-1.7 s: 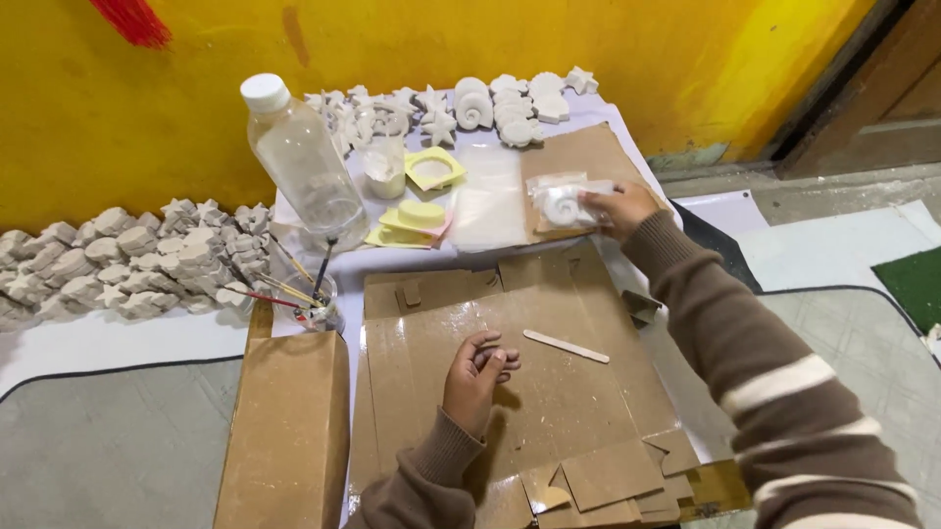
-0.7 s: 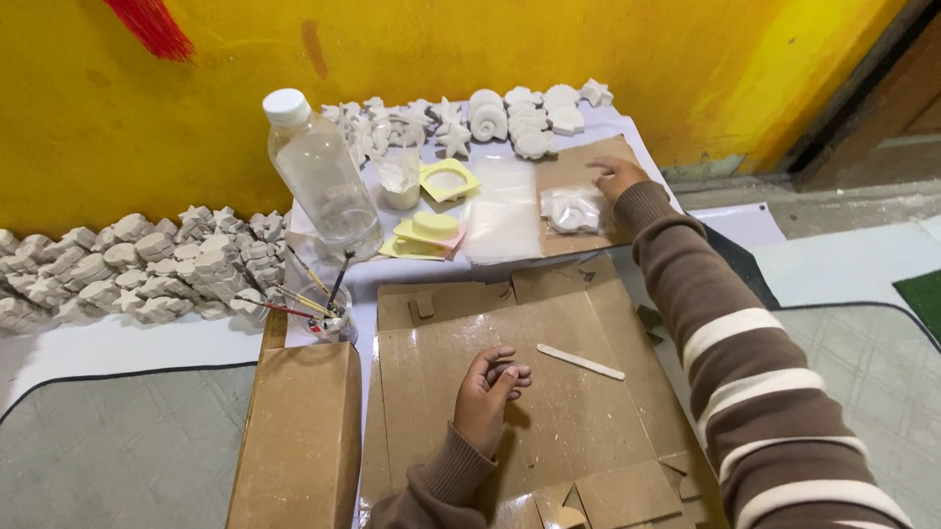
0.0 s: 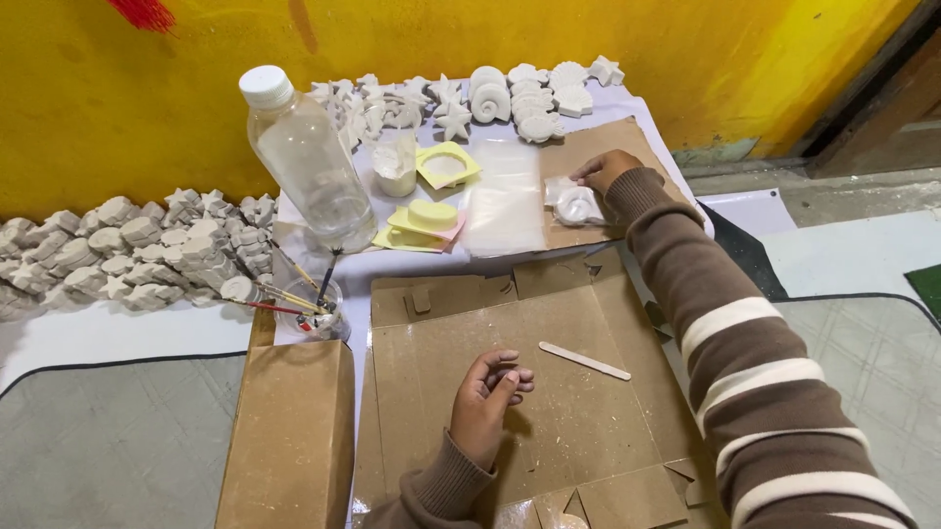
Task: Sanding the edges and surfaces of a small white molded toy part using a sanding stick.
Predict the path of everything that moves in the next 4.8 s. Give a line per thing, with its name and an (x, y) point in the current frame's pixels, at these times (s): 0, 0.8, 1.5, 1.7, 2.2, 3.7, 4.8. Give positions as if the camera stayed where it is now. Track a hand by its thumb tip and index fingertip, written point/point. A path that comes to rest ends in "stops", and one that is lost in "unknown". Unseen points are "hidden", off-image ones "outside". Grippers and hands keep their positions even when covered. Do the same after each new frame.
white fish-shaped plaster cast: (537, 123) (537, 117) (538, 276) (535, 350) (519, 362) (493, 370) (520, 406)
wooden popsicle stick: (585, 360) (585, 360) (585, 360) (585, 360) (585, 360) (563, 351) (548, 392)
left hand: (513, 377)/(516, 359) (509, 372)/(515, 360) (512, 364)/(506, 340) (527, 377)/(517, 343) (513, 362)/(523, 352) (460, 354)/(499, 351) (494, 371)/(537, 371)
right hand: (577, 180)/(572, 181) (540, 142)/(547, 109) (535, 301)/(545, 239) (533, 381)/(546, 313) (547, 425)/(524, 358) (568, 360)/(567, 343) (569, 399)/(564, 389)

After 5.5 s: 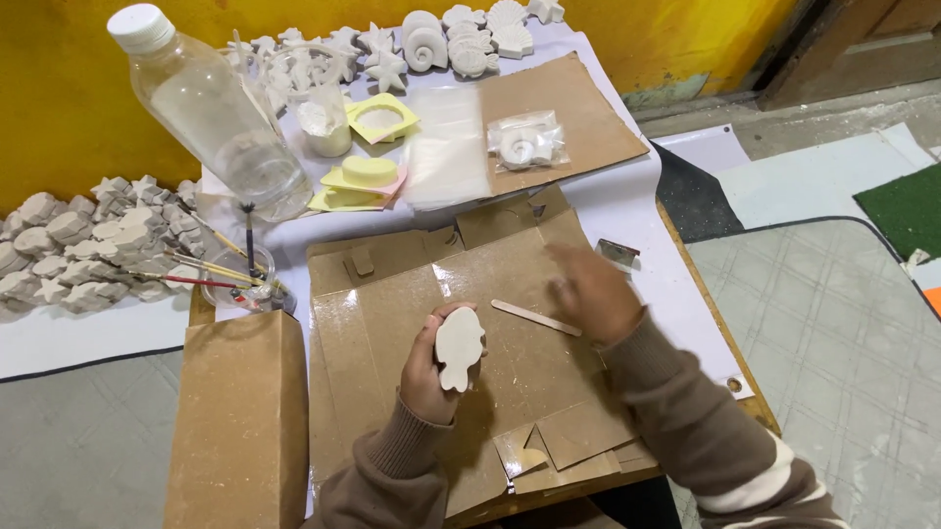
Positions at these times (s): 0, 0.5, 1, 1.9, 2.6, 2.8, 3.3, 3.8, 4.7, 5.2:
white fish-shaped plaster cast: (459, 347) (465, 354) (477, 351) (488, 358) (491, 364) stops
folded dark red sandpaper piece: (619, 256) (619, 236) (531, 326) stops
left hand: (430, 316)/(468, 306) (436, 324)/(483, 304) (452, 323)/(489, 306) (464, 331)/(499, 316) (466, 335)/(503, 324) (472, 340)/(506, 326) (478, 339)/(516, 325) (480, 333)/(514, 319) (481, 337)/(515, 328) (479, 333)/(513, 320)
right hand: (552, 279)/(546, 248) (631, 240)/(622, 229) (513, 330)/(516, 306) (514, 322)/(517, 305) (519, 313)/(518, 301) (518, 316)/(518, 308) (521, 313)/(524, 296) (517, 317)/(517, 309) stops

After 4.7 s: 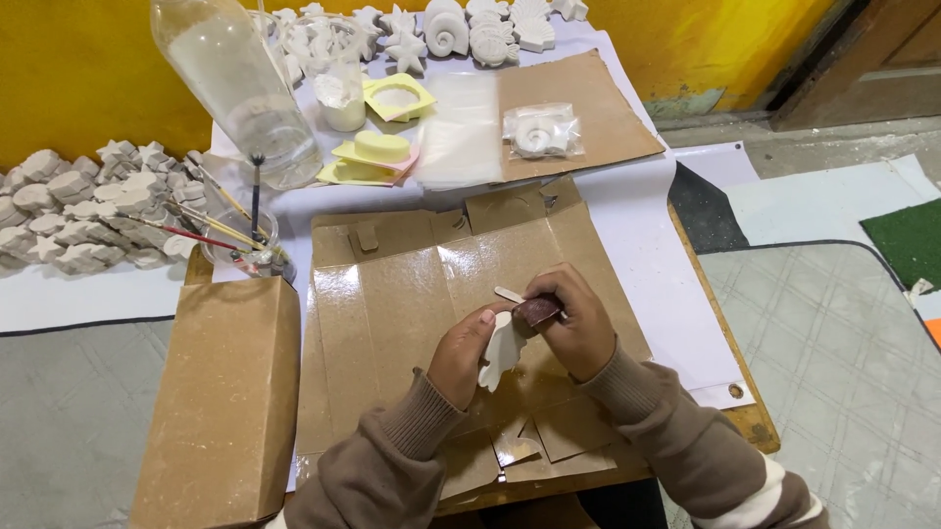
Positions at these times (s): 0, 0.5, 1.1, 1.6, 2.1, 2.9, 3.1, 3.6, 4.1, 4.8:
white fish-shaped plaster cast: (500, 350) (498, 347) (494, 342) (488, 341) (482, 334) (480, 333) (485, 336) (488, 337) (493, 343) (478, 329)
folded dark red sandpaper piece: (537, 313) (536, 312) (535, 313) (524, 333) (516, 340) (524, 330) (529, 318) (530, 319) (536, 312) (511, 344)
left hand: (487, 316)/(522, 311) (485, 313)/(520, 303) (476, 312)/(513, 302) (466, 308)/(501, 301) (453, 308)/(492, 290) (448, 304)/(486, 291) (453, 309)/(490, 300) (458, 307)/(497, 299) (466, 312)/(508, 308) (445, 303)/(484, 291)
right hand: (524, 304)/(526, 299) (524, 303)/(526, 296) (528, 306)/(527, 297) (523, 326)/(517, 316) (504, 333)/(508, 326) (500, 331)/(518, 320) (513, 310)/(525, 303) (510, 314)/(527, 303) (514, 309)/(533, 297) (492, 340)/(507, 328)

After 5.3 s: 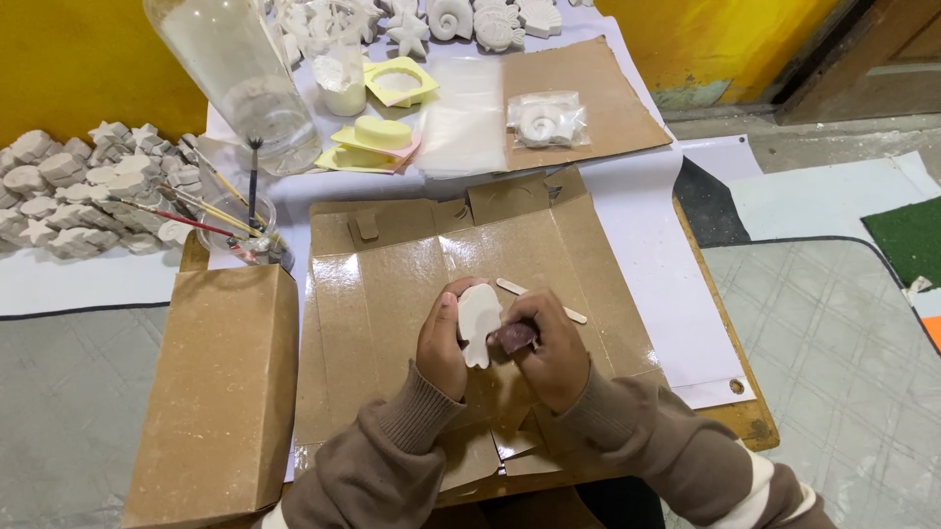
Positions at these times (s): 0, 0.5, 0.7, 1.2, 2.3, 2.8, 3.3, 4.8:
left hand: (444, 298)/(482, 284) (443, 298)/(481, 283) (441, 299)/(478, 285) (425, 296)/(460, 279) (427, 300)/(458, 281) (442, 303)/(473, 284) (448, 302)/(480, 283) (467, 309)/(499, 293)
right hand: (495, 335)/(509, 325) (490, 339)/(509, 326) (490, 337)/(506, 326) (482, 350)/(501, 335) (481, 349)/(502, 335) (490, 337)/(503, 328) (488, 335)/(506, 327) (503, 329)/(511, 327)

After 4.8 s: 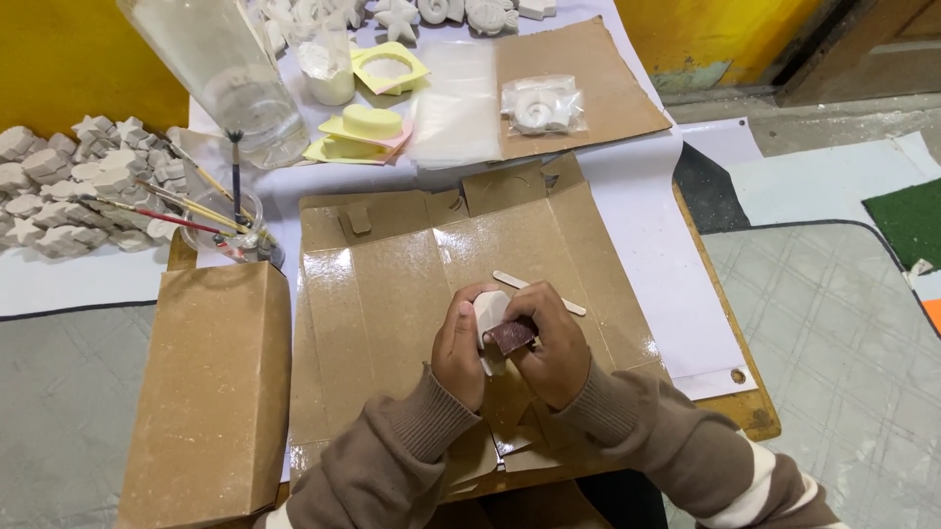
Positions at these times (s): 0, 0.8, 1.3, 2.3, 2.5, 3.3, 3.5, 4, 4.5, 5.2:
folded dark red sandpaper piece: (510, 336) (515, 328) (519, 325) (525, 326) (527, 314) (524, 322) (525, 324) (523, 326) (525, 324) (530, 315)
left hand: (461, 304)/(495, 287) (469, 308)/(503, 292) (473, 310)/(504, 295) (471, 315)/(505, 298) (472, 315)/(504, 300) (475, 315)/(507, 300) (475, 316)/(506, 300) (475, 316)/(506, 299) (477, 318)/(507, 300) (464, 312)/(500, 298)
right hand: (499, 324)/(507, 321) (505, 317)/(513, 312) (507, 317)/(517, 311) (508, 318)/(519, 312) (512, 304)/(523, 300) (510, 310)/(518, 307) (511, 314)/(519, 311) (504, 318)/(516, 313) (504, 317)/(518, 312) (514, 308)/(525, 303)

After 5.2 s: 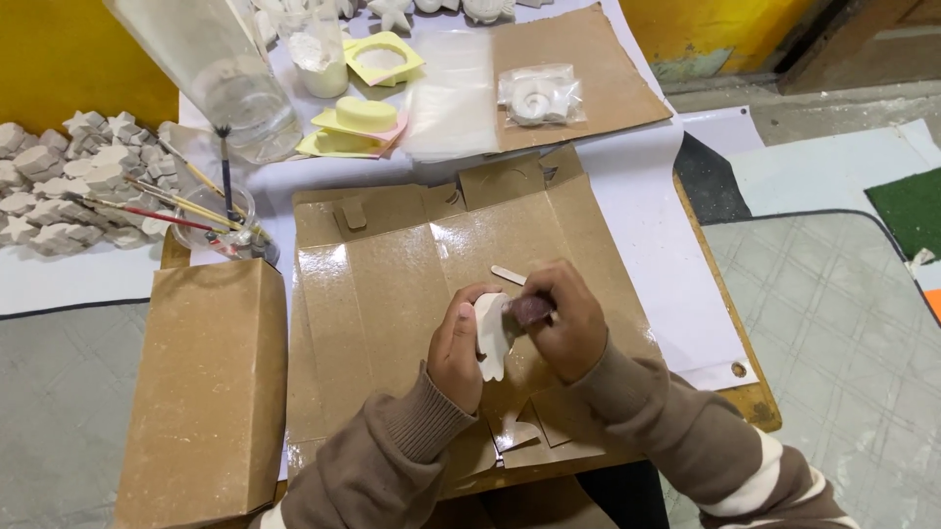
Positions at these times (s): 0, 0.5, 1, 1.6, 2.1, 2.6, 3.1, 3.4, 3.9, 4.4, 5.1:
white fish-shaped plaster cast: (491, 332) (483, 324) (481, 321) (482, 322) (491, 330) (494, 332) (490, 332) (490, 330) (474, 319) (444, 294) (478, 325)
wooden popsicle stick: (509, 275) (509, 275) (509, 275) (509, 275) (509, 275) (509, 275) (509, 275) (509, 275) (509, 275) (511, 279) (523, 288)
folded dark red sandpaper piece: (529, 310) (511, 338) (504, 362) (522, 315) (530, 300) (533, 298) (520, 324) (592, 234) (635, 209) (648, 210) (648, 210)
left hand: (462, 308)/(498, 293) (447, 300)/(487, 283) (446, 296)/(485, 281) (450, 296)/(490, 288) (459, 300)/(501, 297) (464, 301)/(503, 298) (459, 298)/(499, 292) (465, 296)/(508, 292) (441, 293)/(488, 274) (406, 280)/(437, 259) (448, 296)/(492, 276)
right hand: (513, 303)/(524, 298) (508, 323)/(509, 317) (492, 352)/(491, 341) (510, 303)/(517, 301) (523, 286)/(525, 289) (516, 288)/(530, 284) (512, 308)/(514, 309) (575, 222)/(588, 220) (638, 212)/(642, 184) (523, 288)/(527, 278) (529, 294)/(526, 285)

